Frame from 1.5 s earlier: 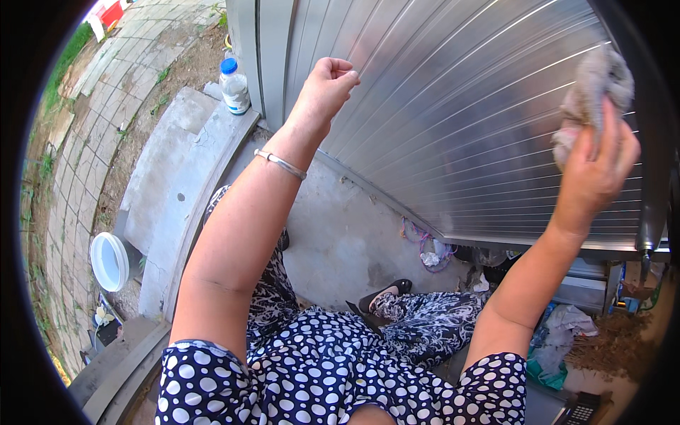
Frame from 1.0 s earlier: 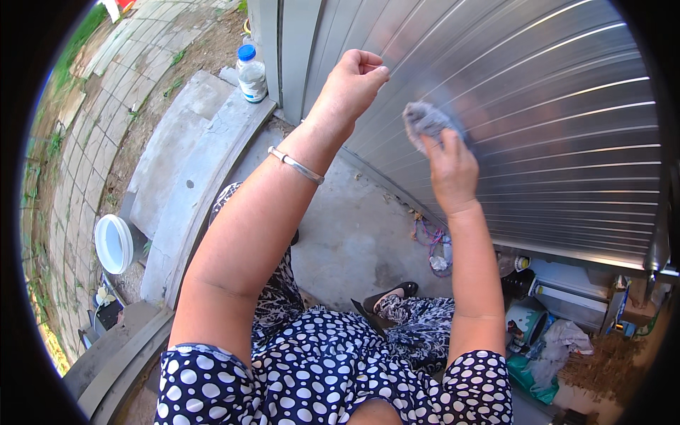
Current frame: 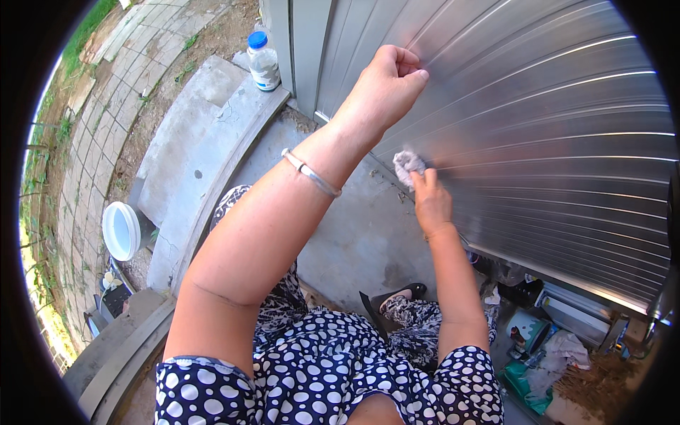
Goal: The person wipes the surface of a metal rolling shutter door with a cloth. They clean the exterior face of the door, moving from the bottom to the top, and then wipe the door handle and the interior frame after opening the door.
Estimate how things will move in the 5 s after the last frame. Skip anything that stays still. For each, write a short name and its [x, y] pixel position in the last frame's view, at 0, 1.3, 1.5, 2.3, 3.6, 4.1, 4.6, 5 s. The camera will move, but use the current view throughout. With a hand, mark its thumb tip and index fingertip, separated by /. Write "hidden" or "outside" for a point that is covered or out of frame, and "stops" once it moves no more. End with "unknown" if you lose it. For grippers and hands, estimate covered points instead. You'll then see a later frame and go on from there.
grey cleaning cloth: [408, 167] [401, 182] [404, 194] [654, 129] hidden [487, 103] [463, 115] [369, 171]
left hand: [426, 73]/[413, 65] [424, 75]/[409, 64] [424, 76]/[411, 65] [423, 71]/[415, 62] [343, 53]/[336, 46] [349, 44]/[338, 38] [366, 50]/[356, 43] [377, 63]/[369, 54]
right hand: [420, 189]/[415, 174] [408, 198]/[403, 188] [407, 206]/[404, 196] unknown

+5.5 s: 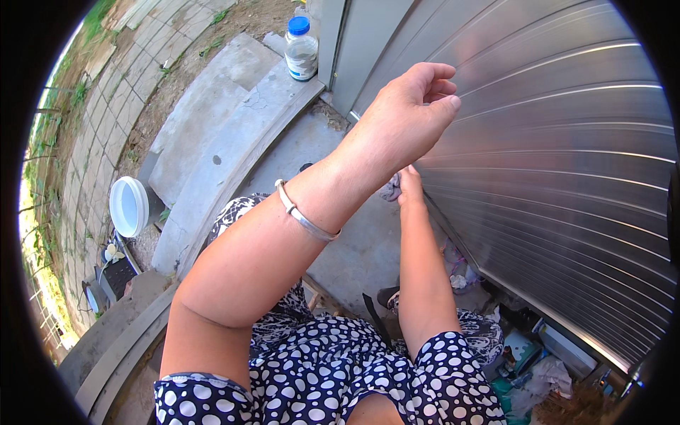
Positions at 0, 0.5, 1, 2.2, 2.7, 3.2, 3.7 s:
grey cleaning cloth: [391, 188] [562, 197] [430, 168] [567, 236] [461, 193] [413, 194] [419, 211]
left hand: [458, 101]/[448, 78] [469, 91]/[456, 64] [472, 98]/[458, 71] [477, 103]/[462, 75] [483, 115]/[472, 85] [480, 125]/[472, 96] [478, 126]/[471, 98]
right hand: [395, 162]/[393, 156] [574, 198]/[579, 166] [444, 159]/[442, 147] [556, 210]/[568, 179] [468, 179]/[468, 170] [420, 170]/[418, 164] [425, 200]/[423, 193]

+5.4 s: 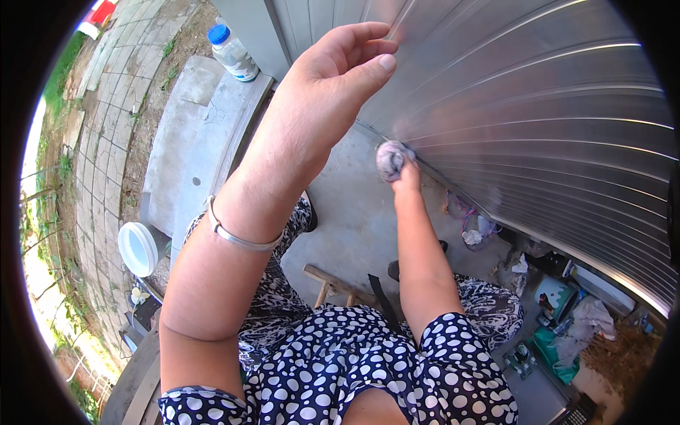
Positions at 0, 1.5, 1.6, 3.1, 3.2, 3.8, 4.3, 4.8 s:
grey cleaning cloth: [393, 159] [468, 170] [460, 146] [366, 67] [360, 72] [363, 125] [353, 68] hidden
left hand: [393, 54]/[389, 32] [485, 202]/[484, 125] [468, 163]/[462, 84] [373, 41]/[314, 39] [363, 49]/[312, 51] [340, 104]/[352, 102] [320, 34]/[316, 32] unknown
right hand: [400, 150]/[399, 147] [479, 189]/[500, 164] [478, 180]/[506, 155] [583, 246]/[598, 236] [581, 244]/[598, 233] [573, 230]/[603, 231] [573, 214]/[600, 218] [577, 212]/[601, 216]

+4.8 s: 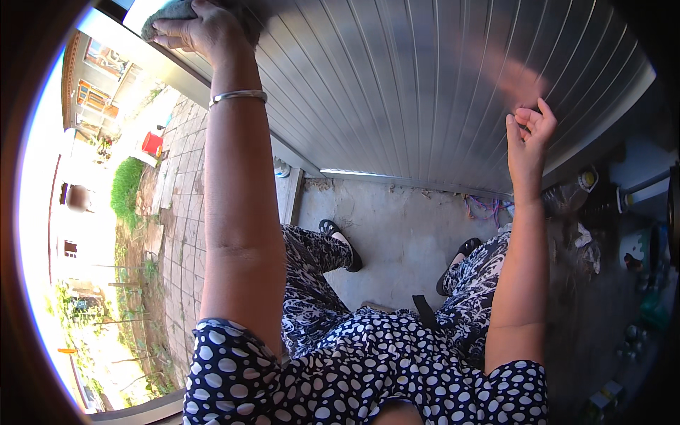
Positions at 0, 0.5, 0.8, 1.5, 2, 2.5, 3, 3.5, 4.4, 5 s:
grey cleaning cloth: [197, 21] [311, 147] [333, 168] [353, 161] [193, 27] [252, 90] [313, 148] [348, 173] [192, 41] outside
left hand: [212, 2]/[172, 24] [290, 134]/[285, 141] [312, 158]/[321, 154] [327, 154]/[337, 148] [190, 14]/[164, 25] [249, 77]/[220, 89] [295, 138]/[284, 145] [326, 163]/[336, 158] [186, 33]/[165, 47] [299, 1]/outside
right hand: [513, 119]/[539, 102] [521, 118]/[546, 104] [528, 122]/[553, 110] [518, 125]/[520, 119] [514, 122]/[516, 117] [503, 138]/[508, 139] [568, 149]/[570, 147] [604, 182]/[609, 182] [580, 161]/[584, 162] [577, 156]/[583, 158]

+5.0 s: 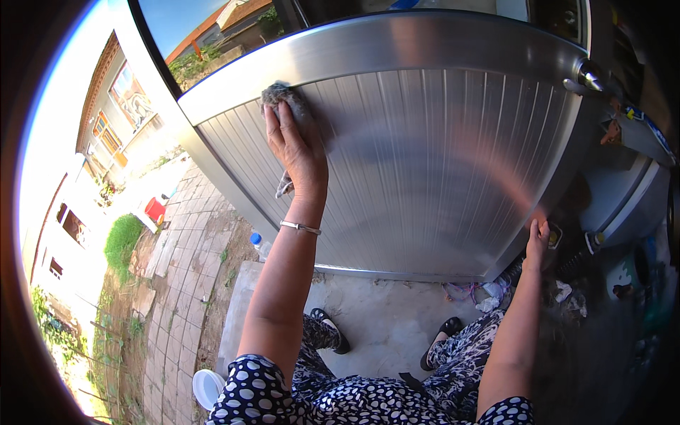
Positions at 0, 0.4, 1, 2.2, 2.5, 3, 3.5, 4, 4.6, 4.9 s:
grey cleaning cloth: [287, 117] [414, 109] [505, 106] [526, 97] [518, 130] [571, 110] [522, 188] [520, 202] [536, 177] [508, 216]
left hand: [307, 126]/[283, 102] [424, 130]/[452, 99] [510, 130]/[549, 126] [522, 114]/[560, 116] [520, 152]/[549, 150] [573, 137]/[601, 136] [518, 210]/[543, 210] [522, 222]/[546, 222] [533, 198]/[560, 199] [507, 234]/[530, 233]
right hand: [535, 218]/[543, 218] [531, 219]/[537, 217] [527, 221]/[535, 217] [528, 209]/[527, 220] [527, 208]/[530, 217] [525, 209]/[528, 219] [522, 213]/[524, 214] [531, 224]/[529, 217] [548, 223]/[533, 218] [561, 227]/[545, 223]

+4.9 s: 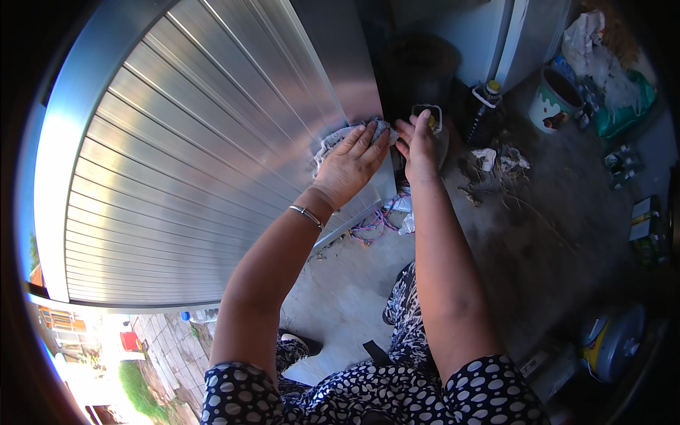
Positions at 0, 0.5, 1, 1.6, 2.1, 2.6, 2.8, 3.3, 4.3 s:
grey cleaning cloth: [348, 143] [357, 185] [354, 204] [310, 132] [244, 51] [322, 148] [334, 172] [329, 171] [186, 12]
left hand: [363, 162]/[389, 143] [373, 199]/[384, 186] [369, 216]/[377, 205] [327, 152]/[350, 129] [269, 54]/[296, 12] [340, 170]/[357, 149] [352, 191]/[364, 176] [346, 192]/[360, 177] [210, 14]/outside
right hand: [429, 110]/[410, 115] [425, 104]/[419, 97] [406, 109]/[404, 98] [378, 120]/[391, 106] [387, 117]/[393, 107] [377, 123]/[387, 106] [380, 126]/[391, 107] [362, 131]/[379, 110] [350, 134]/[363, 116]

